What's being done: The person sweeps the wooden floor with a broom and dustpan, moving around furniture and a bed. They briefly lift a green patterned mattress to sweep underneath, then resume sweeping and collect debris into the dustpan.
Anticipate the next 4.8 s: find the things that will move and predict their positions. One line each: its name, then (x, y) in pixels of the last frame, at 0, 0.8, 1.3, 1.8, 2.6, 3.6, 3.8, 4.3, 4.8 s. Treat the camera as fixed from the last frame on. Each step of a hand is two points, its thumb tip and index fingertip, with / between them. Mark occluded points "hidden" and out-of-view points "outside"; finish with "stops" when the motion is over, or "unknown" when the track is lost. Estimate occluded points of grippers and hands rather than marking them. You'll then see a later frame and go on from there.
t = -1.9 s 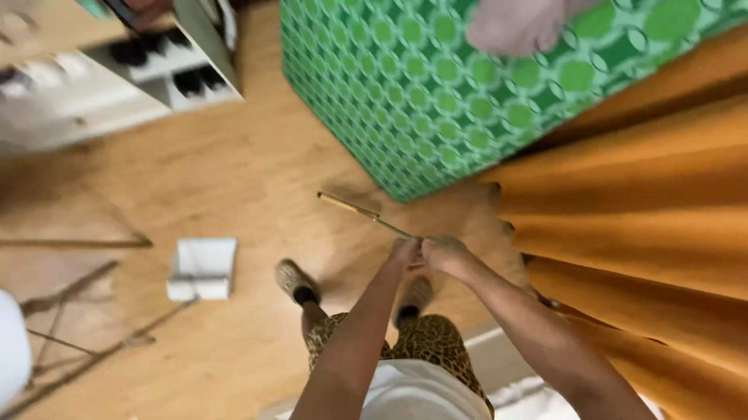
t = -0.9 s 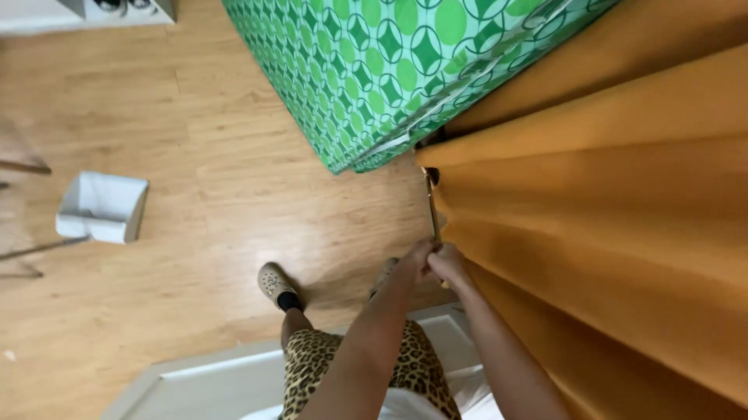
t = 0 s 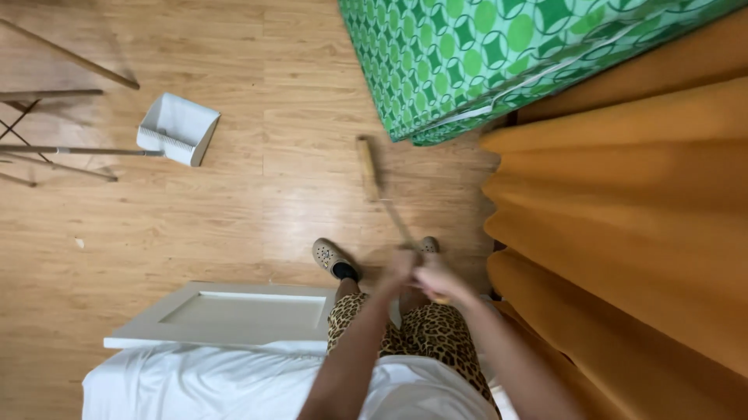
yellow broom with black bristles: (387, 207) (361, 234) (341, 214) (408, 224) (507, 180) (472, 164) (462, 171) (406, 193) (465, 185)
left hand: (417, 261)/(417, 262) (356, 268)/(366, 265) (368, 264)/(372, 258) (404, 259)/(412, 256) (468, 218)/(470, 212) (413, 157)/(412, 159) (407, 167)/(403, 167) (333, 151)/(338, 154) (393, 150)/(412, 157)
right hand: (416, 270)/(414, 275) (359, 289)/(357, 288) (371, 284)/(368, 270) (425, 282)/(425, 282) (491, 225)/(490, 226) (427, 160)/(424, 162) (409, 161)/(411, 164) (329, 134)/(339, 139) (404, 136)/(408, 150)

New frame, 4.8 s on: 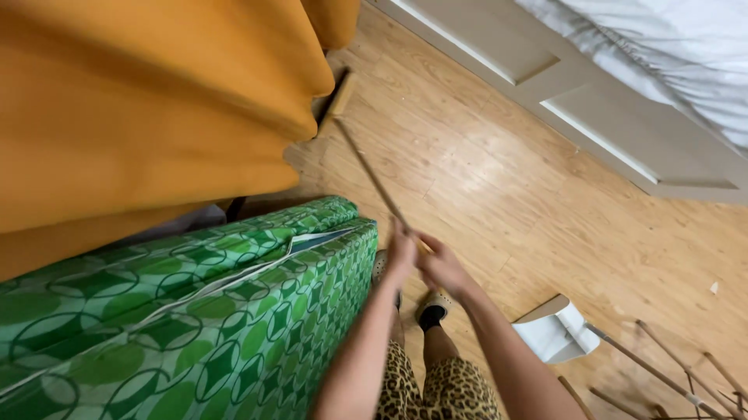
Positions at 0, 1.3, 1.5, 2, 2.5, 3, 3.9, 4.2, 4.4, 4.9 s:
yellow broom with black bristles: (361, 159) (364, 77) (372, 78) (403, 131) (387, 92) (373, 106) (444, 162) (433, 163) (492, 224) (547, 228)
left hand: (414, 232)/(395, 212) (395, 141)/(396, 136) (406, 144)/(402, 139) (422, 229)/(420, 223) (416, 159)/(413, 158) (403, 178)/(398, 171) (454, 258)/(445, 237) (449, 245)/(445, 242) (508, 330)/(504, 319) (551, 332)/(549, 318)
right hand: (414, 255)/(410, 234) (400, 167)/(401, 153) (405, 167)/(403, 159) (412, 261)/(421, 246) (412, 181)/(411, 178) (404, 204)/(405, 192) (446, 293)/(452, 273) (455, 282)/(453, 265) (507, 357)/(507, 344) (542, 376)/(542, 361)

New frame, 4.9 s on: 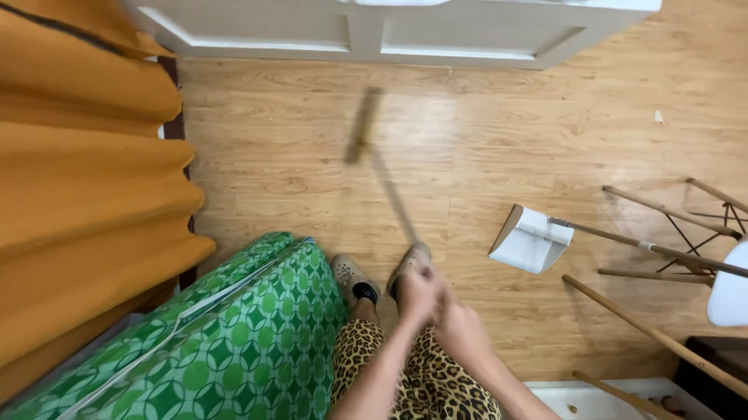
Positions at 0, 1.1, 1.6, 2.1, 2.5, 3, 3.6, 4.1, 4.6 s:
yellow broom with black bristles: (386, 183) (519, 191) (377, 129) (527, 147) (606, 127) (595, 160) (707, 64) (650, 172) outside
left hand: (435, 273)/(432, 260) (531, 293)/(522, 272) (399, 205)/(394, 196) (500, 232)/(495, 211) (553, 203)/(547, 184) (540, 232)/(533, 224) (616, 120)/(611, 116) (567, 216)/(563, 204) (708, 115)/(702, 98)
right hand: (440, 318)/(441, 302) (536, 325)/(540, 301) (417, 226)/(418, 213) (510, 248)/(517, 236) (568, 218)/(576, 213) (551, 229)/(555, 234) (639, 116)/(648, 125) (614, 211)/(608, 220) (743, 108)/(740, 115)

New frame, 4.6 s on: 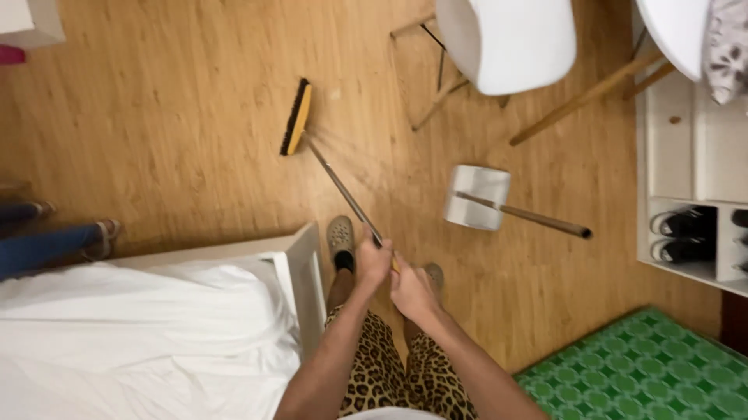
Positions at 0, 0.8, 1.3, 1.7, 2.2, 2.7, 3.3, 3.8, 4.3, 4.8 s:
yellow broom with black bristles: (326, 167) (389, 172) (268, 57) (363, 133) (339, 89) outside (310, 4) (299, 22) outside (368, 132)
left hand: (387, 239)/(365, 223) (426, 262)/(411, 240) (321, 136)/(310, 123) (396, 221)/(383, 203) (388, 193)/(370, 169) (269, 74)/(257, 58) (301, 91)/(301, 73) (292, 117)/(296, 112) (272, 90)/(264, 85) (380, 209)/(370, 197)
right hand: (395, 271)/(395, 252) (421, 299)/(433, 273) (317, 159)/(324, 144) (390, 253)/(401, 238) (389, 228)/(397, 207) (265, 90)/(275, 83) (290, 103)/(294, 110) (277, 142)/(291, 126) (256, 96)/(268, 82) (371, 235)/(383, 223)

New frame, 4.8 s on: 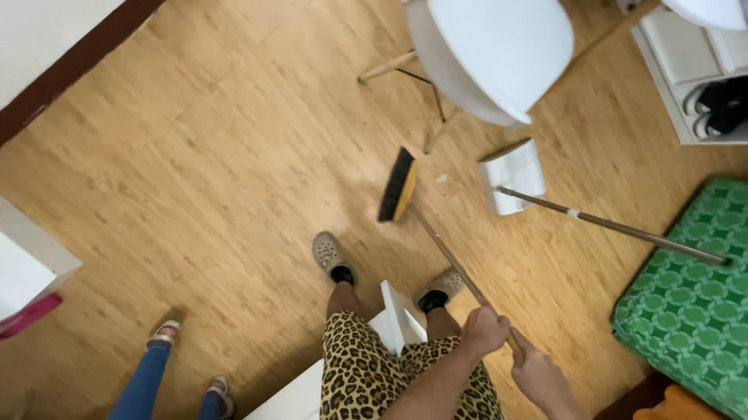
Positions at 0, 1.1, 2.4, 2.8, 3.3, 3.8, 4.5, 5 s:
yellow broom with black bristles: (436, 238) (620, 313) (690, 213) outside (687, 253) (727, 233) (574, 239) (645, 221)
white long-handled dustpan: (512, 177) (510, 173) (515, 173) (520, 173) (511, 174) (461, 179) (399, 189) (382, 175)
left hand: (502, 316)/(475, 298) (624, 246)/(619, 215) (725, 212)/(700, 222) (729, 215)/(704, 226) outside/(735, 255) (650, 241)/(627, 252) (499, 235)/(482, 245) (489, 239)/(472, 248)
right hand: (515, 351)/(511, 326) outside (727, 325)/(726, 297) outside (678, 347)/(682, 324) (717, 315)/(717, 301) (574, 350)/(585, 322) (625, 299)/(629, 284)

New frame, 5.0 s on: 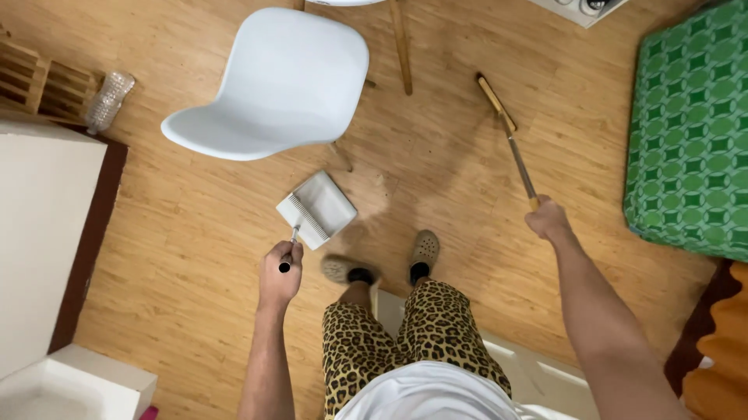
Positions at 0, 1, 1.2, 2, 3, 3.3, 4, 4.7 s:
yellow broom with black bristles: (511, 140) (427, 209) (432, 213) (438, 239) (382, 254) (333, 271) (384, 263) (276, 267)
white long-handled dustpan: (317, 210) (275, 227) (293, 229) (299, 247) (252, 246) (250, 242) (226, 238) (206, 234)
left hand: (297, 244)/(294, 256) (249, 258)/(248, 262) (265, 268)/(265, 272) (276, 273)/(274, 275) (238, 264)/(237, 269) (249, 264)/(250, 262) (216, 253)/(218, 256) (203, 260)/(207, 259)
right hand: (531, 217)/(535, 201) (427, 315)/(445, 290) (419, 296)/(433, 279) (442, 343)/(454, 316) (389, 354)/(398, 327) (309, 357)/(335, 325) (378, 352)/(397, 320) (292, 404)/(305, 367)

